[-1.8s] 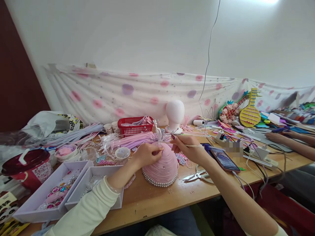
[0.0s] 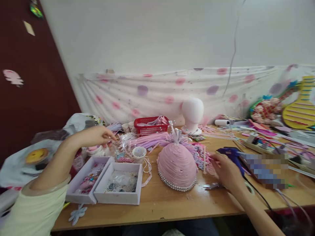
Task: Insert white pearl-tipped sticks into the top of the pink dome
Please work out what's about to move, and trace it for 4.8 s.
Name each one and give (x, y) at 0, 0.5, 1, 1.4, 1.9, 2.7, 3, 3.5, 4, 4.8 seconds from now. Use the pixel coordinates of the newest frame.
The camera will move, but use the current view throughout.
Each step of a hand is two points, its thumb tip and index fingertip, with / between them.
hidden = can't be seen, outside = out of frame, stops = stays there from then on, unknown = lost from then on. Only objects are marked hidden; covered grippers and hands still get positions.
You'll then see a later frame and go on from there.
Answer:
bunch of white pearl-tipped sticks: hidden hidden hidden (120, 114) (234, 222) (178, 186) (174, 181) (173, 179) (171, 170) (178, 173)
left hand: (109, 141)/(115, 143) (126, 134)/(125, 134) unknown
right hand: (210, 160)/(206, 157) (205, 159)/(213, 168) (212, 159)/(218, 172) (214, 175)/(217, 189) (203, 199)/(187, 189) (185, 206)/(183, 214) (189, 193)/(179, 196) (188, 194)/(178, 194) (190, 186)/(185, 190) (192, 179)/(189, 186)

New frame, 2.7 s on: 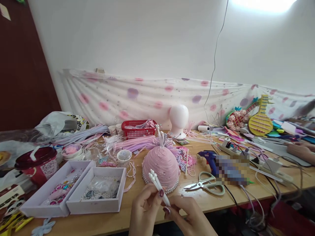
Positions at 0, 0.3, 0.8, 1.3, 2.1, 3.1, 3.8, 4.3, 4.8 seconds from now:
bunch of white pearl-tipped sticks: (160, 187) (157, 183) (156, 181) (155, 172) (162, 175) (168, 161) (164, 151) (152, 169) (148, 173)
blue hot glue gun: (210, 159) (210, 159) (210, 159) (210, 159) (210, 159) (210, 159) (210, 159) (210, 157) (216, 170)
left hand: (166, 191)/(168, 193) (157, 184)/(156, 178) (163, 183)/(162, 180) (170, 180)/(167, 175) (169, 176)/(173, 175) (180, 167)/(179, 165) (175, 158)/(173, 160) (164, 169)/(161, 167) (153, 171)/(150, 169)
right hand: (166, 207)/(164, 215) (171, 194)/(161, 197) (170, 195)/(160, 196) (171, 187)/(167, 191) (174, 180)/(171, 187) (182, 174)/(181, 182) (206, 172)/(201, 177) (205, 157)/(210, 161) (204, 172)/(205, 170)

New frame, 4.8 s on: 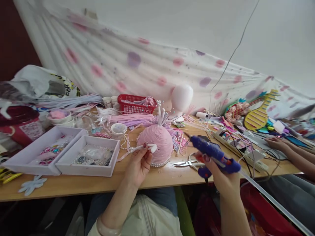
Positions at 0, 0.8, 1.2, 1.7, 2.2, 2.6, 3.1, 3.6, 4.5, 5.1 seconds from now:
bunch of white pearl-tipped sticks: (142, 147) (140, 149) (140, 149) (139, 150) (140, 150) (140, 150) (140, 151) (142, 152) (164, 164) (171, 165)
blue hot glue gun: (213, 154) (186, 165) (185, 168) (186, 169) (184, 169) (185, 167) (182, 165) (202, 139) (201, 141) (201, 141)
left hand: (147, 146)/(145, 145) (143, 150)/(141, 147) (143, 150)/(141, 147) (143, 150)/(142, 147) (143, 151)/(142, 147) (144, 150)/(142, 147) (143, 154)/(144, 145) (146, 156)/(147, 150) (169, 151)/(176, 149) (175, 153)/(182, 153)
right hand: (200, 154)/(200, 152) (183, 162)/(175, 163) (181, 166)/(175, 166) (181, 172)/(176, 162) (180, 169)/(176, 169) (180, 167)/(180, 165) (180, 164)/(174, 169) (195, 137)/(193, 141) (200, 167)/(192, 158) (178, 169)/(170, 166)

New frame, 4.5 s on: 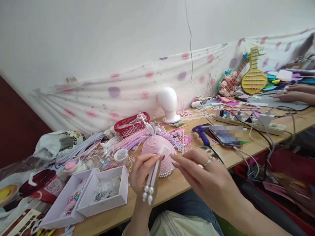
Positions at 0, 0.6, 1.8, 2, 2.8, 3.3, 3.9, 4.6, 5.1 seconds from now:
bunch of white pearl-tipped sticks: (154, 174) (162, 172) (172, 132) (169, 128) (168, 127) (164, 123) stops
left hand: (157, 160)/(160, 156) (163, 160)/(170, 156) (152, 137)/(159, 136) (150, 134)/(158, 134) (151, 134)/(162, 132) (149, 131)/(161, 128) (147, 131)/(160, 128) (155, 131)/(160, 132) (160, 128)/(160, 128)
right hand: (184, 164)/(173, 159) (168, 174)/(162, 173) (174, 126)/(174, 133) (170, 121)/(172, 128) (166, 123)/(169, 126) (163, 121)/(165, 125) (160, 122)/(162, 127) (160, 124)/(162, 129) (161, 128)/(162, 131)

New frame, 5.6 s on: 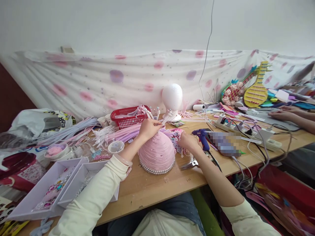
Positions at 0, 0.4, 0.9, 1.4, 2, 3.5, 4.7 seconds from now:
thin wooden stick: (182, 147) (186, 141) (200, 138) (185, 141) (183, 142) (183, 143) (188, 143)
bunch of white pearl-tipped sticks: (166, 120) (165, 119) (164, 120) (163, 120) (163, 122) (160, 119) (159, 118)
right hand: (179, 141)/(178, 138) (186, 141)/(183, 142) (197, 126)/(190, 134) (175, 129)/(172, 139) (174, 130)/(171, 140) (175, 130)/(170, 140) (183, 132)/(176, 138)

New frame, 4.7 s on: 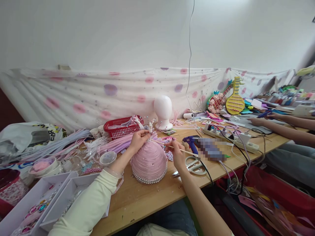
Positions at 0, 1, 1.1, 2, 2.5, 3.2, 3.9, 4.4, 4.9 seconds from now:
thin wooden stick: (176, 149) (176, 150) (174, 151) (171, 145) (175, 148) (175, 145) (176, 145) (172, 151) (173, 149)

